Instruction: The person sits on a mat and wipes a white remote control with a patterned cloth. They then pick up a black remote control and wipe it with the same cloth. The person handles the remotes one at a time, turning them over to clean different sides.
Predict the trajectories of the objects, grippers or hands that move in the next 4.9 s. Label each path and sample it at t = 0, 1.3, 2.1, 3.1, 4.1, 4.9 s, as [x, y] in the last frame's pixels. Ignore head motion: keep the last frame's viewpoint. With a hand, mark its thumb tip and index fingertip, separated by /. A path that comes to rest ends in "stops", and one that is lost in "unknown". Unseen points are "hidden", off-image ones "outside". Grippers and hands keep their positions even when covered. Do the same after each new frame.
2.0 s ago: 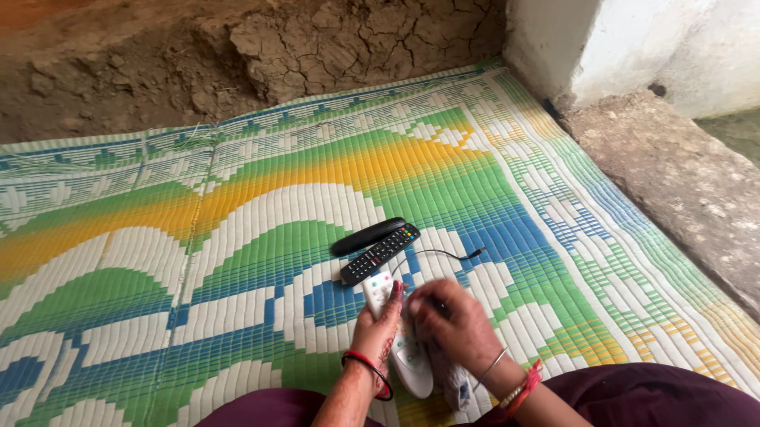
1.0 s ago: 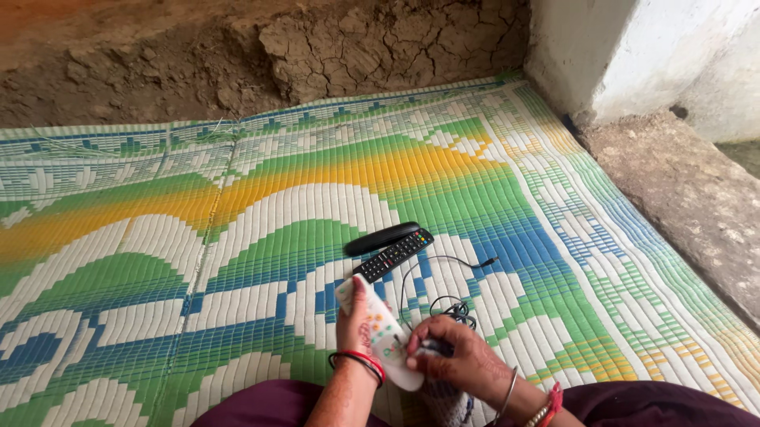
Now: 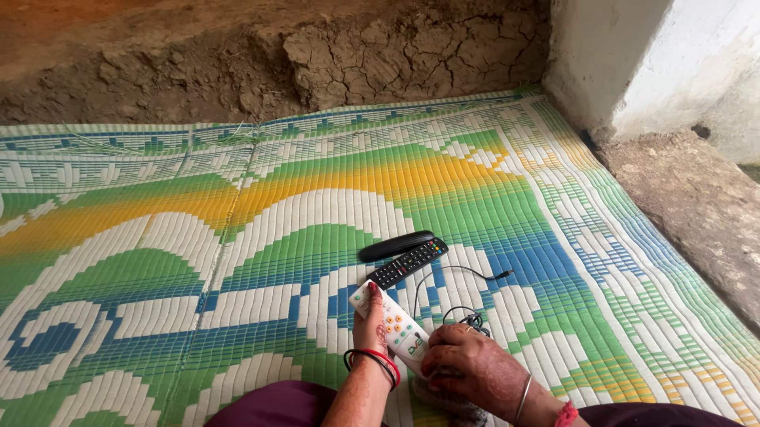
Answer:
white remote control: [395, 331] [143, 325] outside outside outside outside
patterned cloth: [449, 397] [237, 301] outside outside outside outside
left hand: [370, 287]/[378, 292] [168, 297]/[145, 291] outside outside outside outside
right hand: [434, 384]/[429, 372] [273, 261]/[274, 246] outside outside/[215, 426] [238, 417]/[231, 400] [220, 414]/[209, 392]

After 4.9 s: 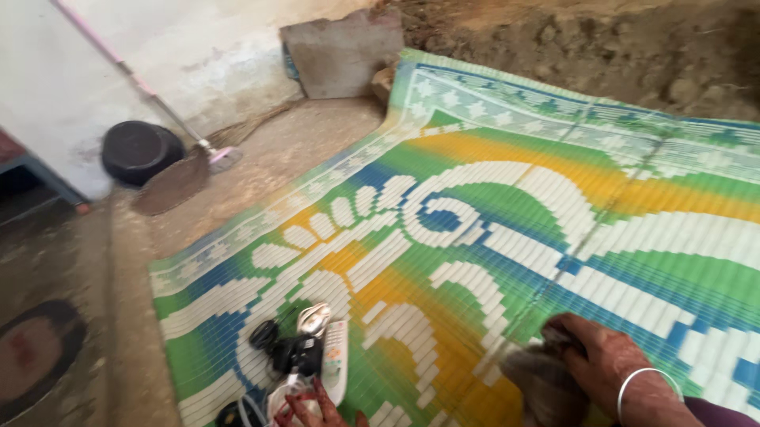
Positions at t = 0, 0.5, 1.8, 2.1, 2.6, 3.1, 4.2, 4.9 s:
patterned cloth: [546, 377] outside outside outside outside outside outside outside
left hand: [384, 411]/[344, 372] [569, 302]/[541, 246] outside outside outside outside outside outside
right hand: [559, 348]/[552, 324] outside outside outside outside outside outside outside

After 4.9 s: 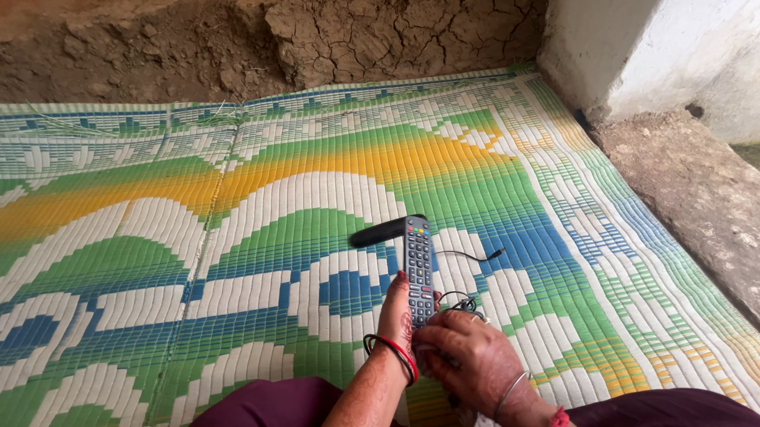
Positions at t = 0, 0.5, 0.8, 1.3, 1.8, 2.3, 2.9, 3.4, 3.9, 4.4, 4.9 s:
patterned cloth: [437, 365] [434, 360] [428, 363] [435, 358] [434, 356] [435, 359] [448, 355] [439, 349] [453, 360] [458, 360] [457, 354]
black remote with coloured buttons: [419, 275] [412, 277] [405, 273] [421, 271] [421, 273] [425, 275] [434, 275] [427, 271] [436, 278] [442, 279] [427, 283]
left hand: [397, 273]/[419, 283] [392, 273]/[415, 281] [384, 270]/[410, 279] [395, 265]/[427, 281] [388, 265]/[430, 286] [391, 265]/[429, 282] [399, 262]/[444, 280] [391, 261]/[434, 281] [405, 264]/[442, 281] [414, 265]/[433, 275] [399, 263]/[435, 278]
right hand: [426, 358]/[420, 336] [432, 352]/[420, 333] [425, 356]/[415, 336] [436, 338]/[424, 319] [431, 341]/[422, 322] [430, 347]/[425, 325] [439, 333]/[433, 312] [436, 332]/[431, 314] [443, 322]/[436, 305] [449, 321]/[440, 304] [455, 314]/[447, 299]

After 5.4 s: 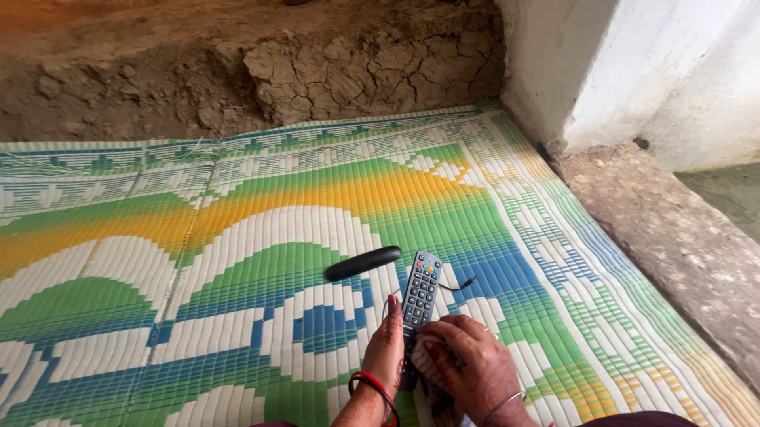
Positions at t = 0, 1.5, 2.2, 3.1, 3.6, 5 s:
patterned cloth: [432, 370] [444, 343] [429, 360] [427, 365] [442, 342] [453, 341]
left hand: [391, 299]/[415, 313] [389, 300]/[422, 320] [393, 304]/[414, 332] [388, 309]/[412, 326] [389, 308]/[403, 328] [397, 309]/[404, 321]
right hand: [430, 348]/[425, 330] [449, 329]/[448, 311] [433, 354]/[425, 328] [419, 355]/[419, 337] [450, 341]/[443, 319] [456, 326]/[456, 307]

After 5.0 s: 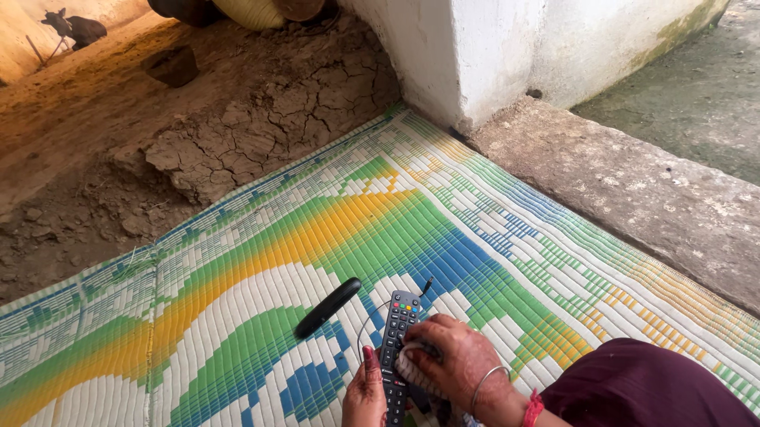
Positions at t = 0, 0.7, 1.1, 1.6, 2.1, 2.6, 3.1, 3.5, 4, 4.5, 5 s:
patterned cloth: [416, 370] [423, 379] [419, 383] [425, 368] [423, 369] [427, 372] [433, 367] [432, 366] [435, 356] [434, 358] [447, 369]
black remote with coloured buttons: [397, 352] [409, 355] [400, 358] [409, 358] [408, 378] [391, 346] [407, 360] [407, 363] [411, 363] [402, 347] [407, 351]
left hand: [369, 350]/[385, 355] [408, 367]/[397, 356] [398, 367]/[385, 363] [422, 393]/[396, 355] [431, 397]/[405, 360] [407, 373]/[376, 347] [423, 387]/[399, 352] [423, 388]/[398, 351] [426, 386]/[400, 352] [417, 377]/[387, 344] [422, 382]/[396, 352]
right hand: [413, 354]/[410, 335] [415, 361]/[412, 345] [419, 369]/[413, 352] [426, 356]/[418, 341] [423, 355]/[417, 342] [425, 356]/[419, 341] [427, 342]/[423, 325] [425, 343]/[422, 327] [429, 334]/[427, 315] [425, 336]/[423, 320] [433, 330]/[425, 312]

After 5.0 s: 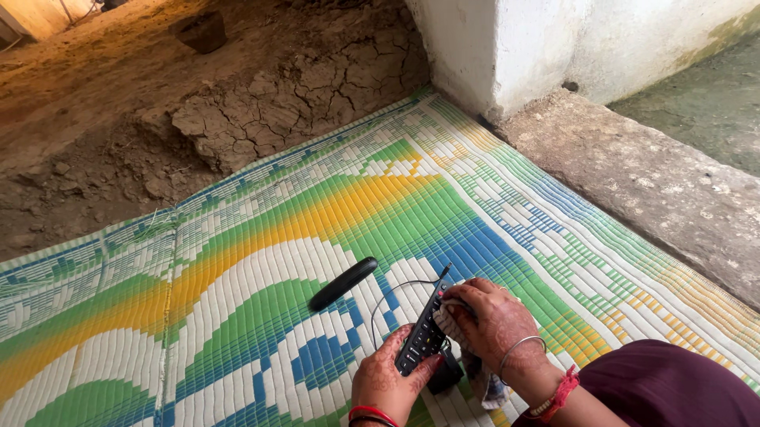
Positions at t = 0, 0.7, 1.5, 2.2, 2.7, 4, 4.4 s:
patterned cloth: [465, 350] [476, 344] [454, 348] [481, 354] [488, 352] [478, 333] [462, 348]
black remote with coloured buttons: [425, 330] [435, 335] [431, 347] [435, 334] [433, 334] [431, 332] [432, 341]
right hand: [455, 310]/[447, 292] [465, 295]/[463, 282] [451, 321]/[446, 304] [460, 289]/[459, 282] [456, 304]/[459, 284] [474, 279]/[469, 266] [441, 296]/[449, 283]

